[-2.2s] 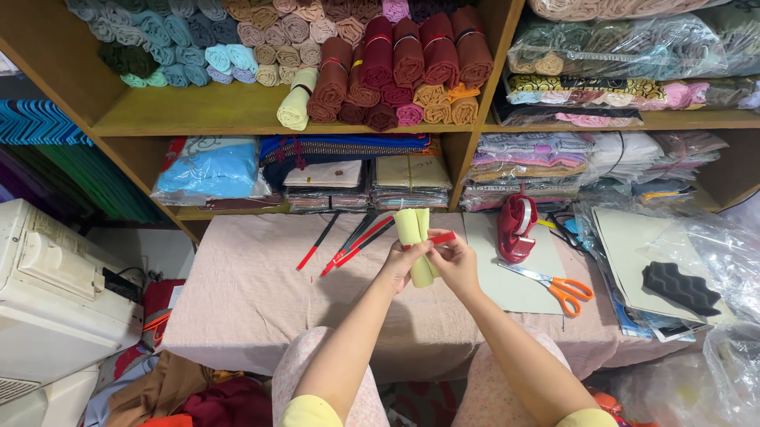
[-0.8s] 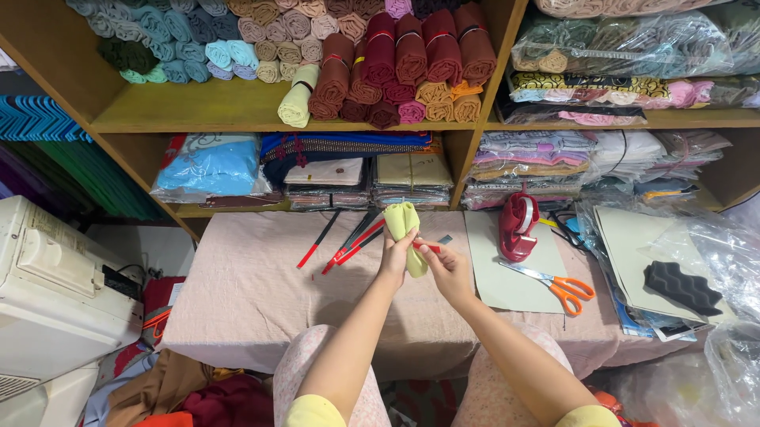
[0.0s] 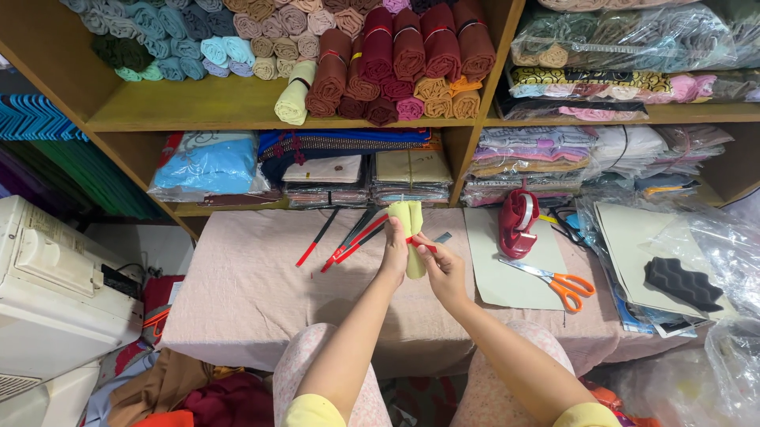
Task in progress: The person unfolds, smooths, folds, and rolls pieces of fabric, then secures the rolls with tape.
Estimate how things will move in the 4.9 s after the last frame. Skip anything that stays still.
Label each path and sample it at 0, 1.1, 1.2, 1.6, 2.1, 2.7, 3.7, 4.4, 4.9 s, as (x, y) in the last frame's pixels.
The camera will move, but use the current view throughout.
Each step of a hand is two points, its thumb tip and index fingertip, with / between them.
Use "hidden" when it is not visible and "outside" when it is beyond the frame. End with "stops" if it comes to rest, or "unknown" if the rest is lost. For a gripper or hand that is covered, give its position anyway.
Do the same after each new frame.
pale yellow fabric roll: (410, 237) (422, 248) (421, 250) (421, 245) (417, 244) (415, 245) (427, 240) (431, 248) (424, 258)
red and black band strip: (420, 244) (442, 238) (443, 238) (437, 234) (423, 236) (415, 244) (438, 237) (452, 253) (428, 254)
left hand: (391, 216)/(397, 215) (435, 238)/(427, 229) (438, 237)/(428, 233) (425, 233)/(412, 231) (420, 230)/(408, 230) (417, 231)/(403, 230) (434, 246)/(424, 230) (429, 258)/(428, 242) (421, 240)/(431, 262)
right hand: (420, 246)/(413, 238) (432, 242)/(437, 243) (434, 246)/(436, 242) (437, 239)/(438, 233) (428, 241)/(426, 230) (426, 247)/(422, 238) (439, 247)/(441, 229) (436, 260)/(445, 243) (432, 261)/(431, 257)

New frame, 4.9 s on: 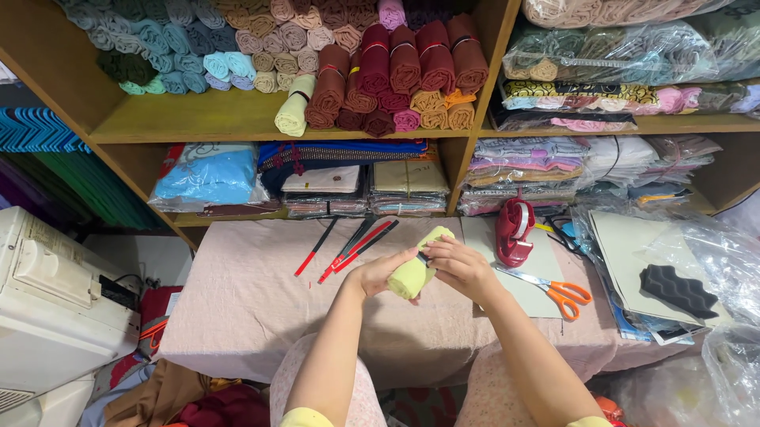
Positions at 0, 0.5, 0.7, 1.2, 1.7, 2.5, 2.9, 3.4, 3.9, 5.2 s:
pale yellow fabric roll: (420, 262) (421, 242) (420, 244) (431, 247) (441, 258) (444, 257) (444, 256) (442, 254) (445, 249) (455, 261)
red and black band strip: (424, 259) (421, 245) (420, 245) (431, 248) (443, 259) (446, 259) (444, 259) (443, 255) (445, 251) (459, 262)
left hand: (418, 245)/(428, 267) (417, 239)/(419, 235) (420, 240)/(419, 238) (433, 248)/(429, 251) (436, 260)/(431, 248) (438, 261)/(433, 250) (438, 259)/(434, 250) (435, 256)/(432, 246) (444, 256)/(437, 241) (449, 259)/(454, 255)
right hand: (428, 265)/(427, 260) (432, 251)/(433, 243) (432, 251)/(433, 243) (454, 240)/(452, 237) (524, 240)/(523, 246) (521, 240)/(515, 247) (510, 247)/(505, 256) (496, 251)/(492, 259) (459, 257)/(456, 264) (461, 273)/(471, 275)

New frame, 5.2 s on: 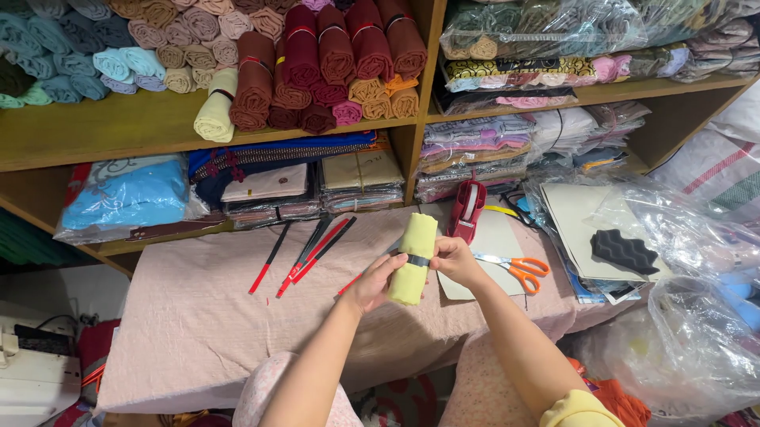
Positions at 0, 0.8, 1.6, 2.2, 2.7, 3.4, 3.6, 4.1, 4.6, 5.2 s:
pale yellow fabric roll: (413, 259) (396, 249) (196, 173) (204, 96) (189, 106) stops
red and black band strip: (417, 260) (393, 250) (195, 181) (203, 89) (190, 99) stops
maroon fabric piece: (211, 420) (211, 420) (211, 420) (211, 420) (211, 420) (211, 420) outside outside outside (211, 293)
left hand: (408, 254)/(414, 249) (391, 275)/(382, 249) (216, 211)/(187, 191) (207, 119)/(199, 102) (187, 208)/(164, 190) outside outside outside outside outside
right hand: (421, 268)/(432, 268) (402, 225)/(407, 215) (224, 201)/(229, 138) (229, 110)/(216, 105) (215, 182)/(185, 152) outside outside outside outside (183, 285)/(174, 294)

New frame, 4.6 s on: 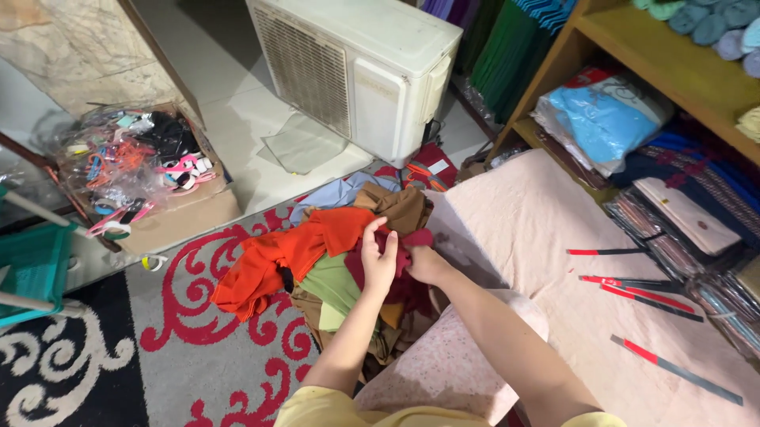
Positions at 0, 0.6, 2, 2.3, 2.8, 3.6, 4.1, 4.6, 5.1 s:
maroon fabric piece: (401, 268) (520, 229) (641, 375) (625, 371) outside (644, 422) outside (684, 425) (673, 419)
left hand: (393, 236)/(384, 221) (442, 269)/(437, 249) outside (735, 421)/outside (630, 326)/(625, 275) (700, 388)/(734, 378) (662, 409)/(669, 370) (716, 351)/(724, 335) (697, 326)/(727, 329)
right hand: (401, 269)/(398, 248) (606, 229)/(588, 225) outside outside outside outside outside outside outside

